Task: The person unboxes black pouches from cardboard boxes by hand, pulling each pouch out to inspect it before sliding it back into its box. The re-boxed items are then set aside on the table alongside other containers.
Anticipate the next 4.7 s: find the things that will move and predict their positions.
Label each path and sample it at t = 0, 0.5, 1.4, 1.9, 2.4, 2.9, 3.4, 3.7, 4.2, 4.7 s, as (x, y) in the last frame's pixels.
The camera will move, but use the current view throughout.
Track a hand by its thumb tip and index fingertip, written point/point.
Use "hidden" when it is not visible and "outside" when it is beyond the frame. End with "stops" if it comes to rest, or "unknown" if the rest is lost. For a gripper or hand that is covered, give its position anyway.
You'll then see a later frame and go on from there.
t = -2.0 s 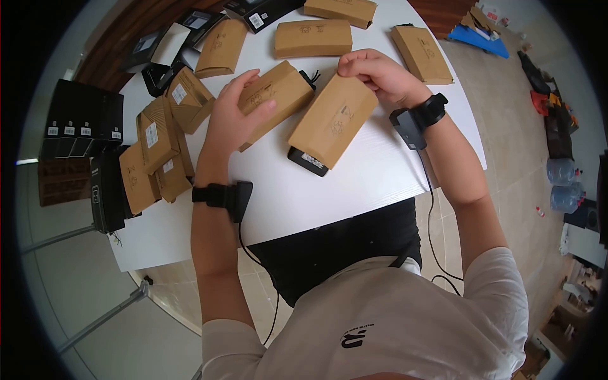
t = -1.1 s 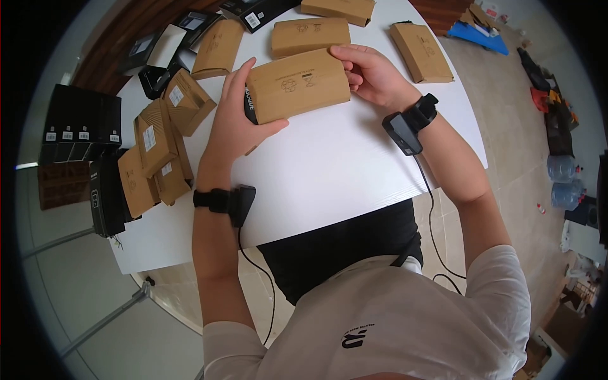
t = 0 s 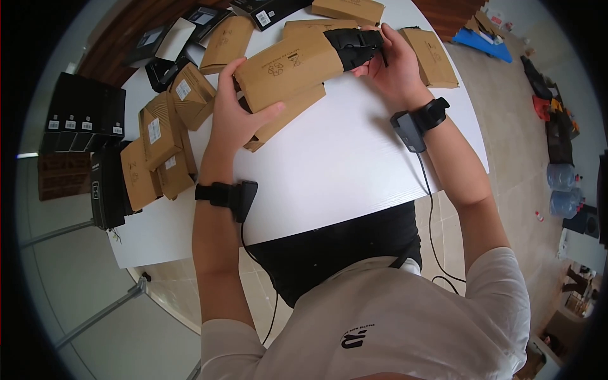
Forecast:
brown cardboard box: (289, 69) (285, 66) (293, 73) (294, 72) (303, 80) (326, 93) (336, 125) (337, 136) stops
brown cardboard box: (288, 111) (288, 111) (288, 111) (288, 111) (281, 97) (275, 86) (284, 85) (294, 93) stops
black pouch: (351, 48) (378, 35) (364, 47) (349, 50) (255, 100) (290, 123) (302, 153) (300, 164) stops
black pouch: hidden hidden hidden hidden hidden hidden (314, 65) (326, 74) (332, 63) (332, 69)
left hand: (281, 105)/(245, 61) (278, 101)/(242, 59) (282, 109)/(250, 61) (284, 109)/(251, 61) (286, 115)/(261, 62) (279, 122)/(263, 72) (277, 114)/(266, 65) (288, 120)/(279, 68) stops
right hand: (383, 30)/(358, 34) (411, 29)/(392, 18) (396, 29)/(374, 18) (359, 37)/(345, 35) (343, 57)/(327, 72) (345, 63)/(337, 52) (337, 75)/(341, 85) (334, 73)/(340, 83) (355, 50)/(348, 62) (340, 65)/(328, 53)

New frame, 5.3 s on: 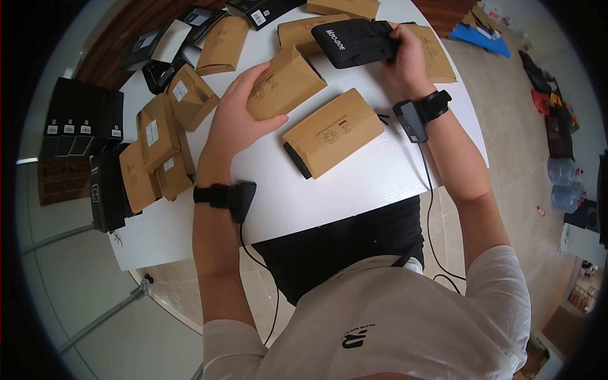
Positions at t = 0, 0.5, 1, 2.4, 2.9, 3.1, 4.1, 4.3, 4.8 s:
brown cardboard box: (285, 85) (273, 79) (273, 81) (292, 107) stops
brown cardboard box: (300, 33) (300, 33) (300, 33) (317, 34) (326, 34) (322, 25) (302, 74) stops
black pouch: (355, 43) (339, 42) (328, 45) (329, 87) stops
left hand: (282, 116)/(268, 67) (270, 108)/(255, 57) (277, 110)/(258, 63) (275, 100)/(269, 74) (273, 99)/(266, 74) (276, 101)/(258, 64) (285, 114)/(257, 54) (285, 111)/(254, 68) (281, 106)/(245, 86)
right hand: (389, 32)/(374, 25) (383, 32)/(369, 20) (368, 32)/(359, 25) (355, 36)/(358, 43) (365, 33)/(358, 36) (371, 30)/(363, 32) (334, 67)/(322, 61) (334, 67)/(321, 51) (337, 64)/(322, 53)

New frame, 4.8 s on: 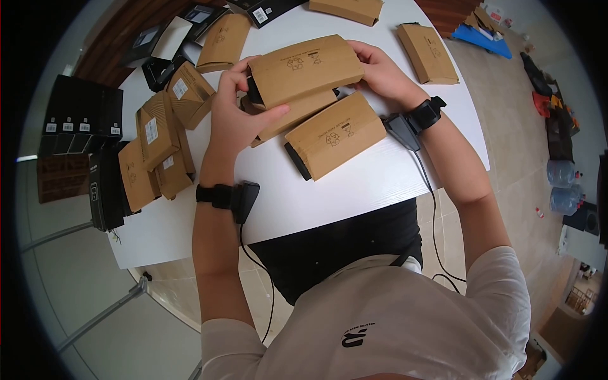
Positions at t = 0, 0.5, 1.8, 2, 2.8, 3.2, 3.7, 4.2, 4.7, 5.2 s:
brown cardboard box: (298, 110) (298, 110) (298, 110) (298, 110) (298, 110) (298, 110) (298, 110) (298, 110) (298, 110) (291, 91)
brown cardboard box: (306, 70) (306, 67) (298, 61) (294, 58) (302, 62) (298, 62) (303, 66) (304, 65) (322, 42) (318, 40)
black pouch: (254, 90) (255, 81) (359, 39) (362, 34) (351, 44) (346, 47) (350, 52) hidden hidden hidden
left hand: (282, 106)/(246, 85) (278, 101)/(256, 78) (275, 98)/(269, 83) (272, 94)/(262, 77) (278, 98)/(234, 50) (277, 99)/(237, 51) (275, 100)/(241, 52) (280, 103)/(251, 53) (289, 122)/(259, 58) (282, 123)/(270, 62)
right hand: (339, 64)/(325, 52) (341, 54)/(331, 57) (370, 26)/(362, 29) (384, 24)/(373, 23) (357, 34)/(347, 35) (352, 41)/(339, 39) (351, 44)/(343, 46) (346, 46)/(340, 56) (363, 32)/(358, 40) (347, 42)/(360, 60)

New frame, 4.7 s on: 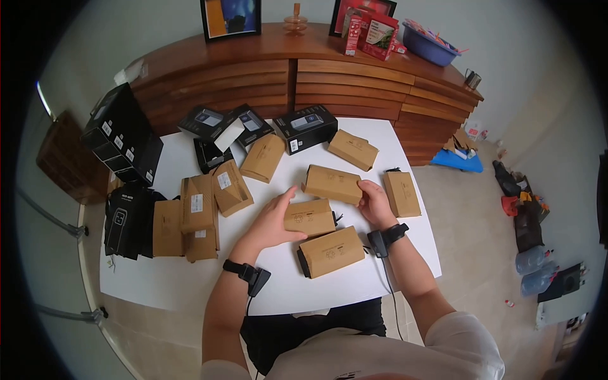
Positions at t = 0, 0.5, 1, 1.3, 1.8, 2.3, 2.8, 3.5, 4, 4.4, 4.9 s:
brown cardboard box: (308, 218) (308, 216) (308, 212) (307, 212) (306, 214) (308, 214) (305, 208) (298, 204) (301, 209) stops
brown cardboard box: (333, 184) (331, 182) (323, 174) stops
black pouch: (335, 218) (335, 216) (333, 207) (331, 201) (335, 208) (338, 199) (341, 190) (362, 183) (354, 187) (346, 190) (347, 193)
right hand: (361, 181)/(356, 187) (349, 187)/(355, 201) (337, 207)/(337, 205) (338, 213)/(333, 195) (333, 219)/(328, 203) (337, 216)/(330, 201) (354, 194)/(343, 184) (383, 179)/(376, 181) (378, 179)/(370, 182) (372, 181)/(364, 183) (371, 180)/(362, 177)

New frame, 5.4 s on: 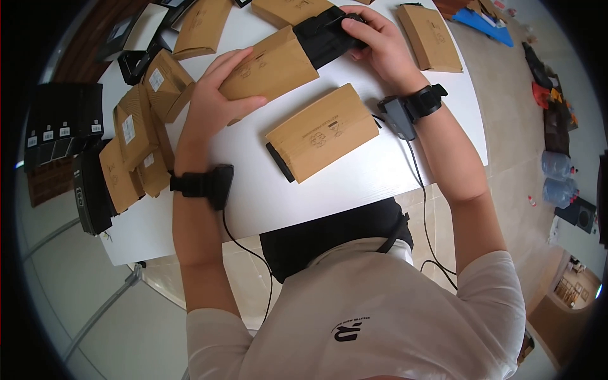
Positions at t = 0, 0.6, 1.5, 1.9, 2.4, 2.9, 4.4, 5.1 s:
brown cardboard box: (322, 132) (322, 132) (322, 132) (322, 132) (322, 132) (320, 132) (278, 51) (280, 51)
brown cardboard box: (268, 70) (267, 72) (264, 75) (254, 81) (262, 91) (260, 103) stops
black pouch: (279, 162) (279, 162) (279, 162) (279, 162) (279, 162) (281, 166) (211, 70) (341, 22)
black pouch: (326, 37) (322, 47) (319, 46) (309, 48) (319, 58) stops
left hand: (260, 98)/(252, 52) (258, 102)/(251, 56) (257, 101)/(248, 57) (254, 109)/(231, 66) (256, 114)/(231, 68) (268, 155)/(258, 136) (243, 82)/(227, 44) (251, 92)/(225, 38)
right hand: (347, 21)/(335, 17) (332, 33)/(319, 31) (331, 35)/(325, 28) (334, 32)/(329, 24) (357, 86)/(364, 93) (350, 103)/(357, 113) (333, 45)/(325, 19) (340, 34)/(332, 25)

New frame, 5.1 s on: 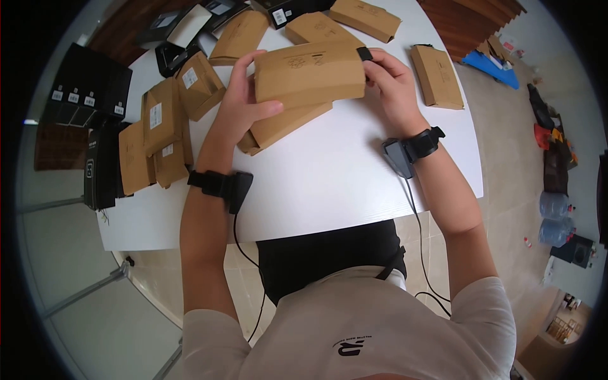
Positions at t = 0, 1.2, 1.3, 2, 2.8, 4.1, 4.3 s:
brown cardboard box: (310, 73) (284, 63) (286, 65) (290, 70) (291, 68) (296, 76) (293, 76)
black pouch: (364, 55) (375, 54) (373, 57) (375, 68) (369, 56) (361, 78) (353, 81)
left hand: (280, 104)/(264, 53) (250, 96)/(253, 56) (253, 97)/(256, 57) (250, 89)/(253, 53) (255, 88)/(255, 50) (252, 84)/(262, 54) (244, 87)/(261, 56)
right hand: (361, 66)/(355, 58) (409, 52)/(393, 52) (409, 51)/(389, 49) (407, 48)/(392, 49) (400, 50)/(397, 56) (378, 50)/(362, 52) (377, 51)/(359, 49)

